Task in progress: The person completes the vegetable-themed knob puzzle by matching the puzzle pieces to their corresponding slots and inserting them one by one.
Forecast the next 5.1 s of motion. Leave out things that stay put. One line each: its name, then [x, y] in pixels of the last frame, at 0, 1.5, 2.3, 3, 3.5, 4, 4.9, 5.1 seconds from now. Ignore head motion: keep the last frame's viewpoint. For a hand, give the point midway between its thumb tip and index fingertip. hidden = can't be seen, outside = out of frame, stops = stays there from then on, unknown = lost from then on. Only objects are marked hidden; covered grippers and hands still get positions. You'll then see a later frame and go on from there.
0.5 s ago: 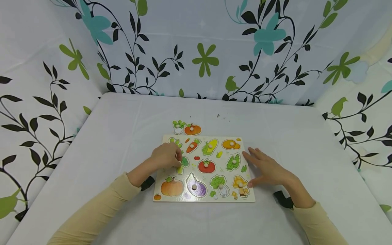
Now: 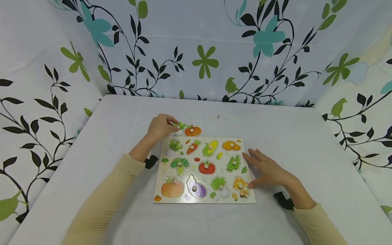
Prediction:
white radish puzzle piece with green leaves: [179, 129] [178, 128] [175, 144] [173, 148] stops
left hand: [175, 128] [172, 125] [171, 142] [169, 148] [169, 148] [181, 125] [190, 127] [190, 130]

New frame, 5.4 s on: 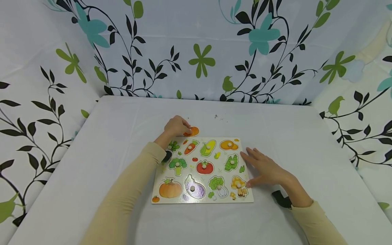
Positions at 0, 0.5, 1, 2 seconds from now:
orange pumpkin puzzle piece: [190, 131] [187, 129] [179, 138] hidden
left hand: [187, 131] [183, 129] [175, 138] unknown

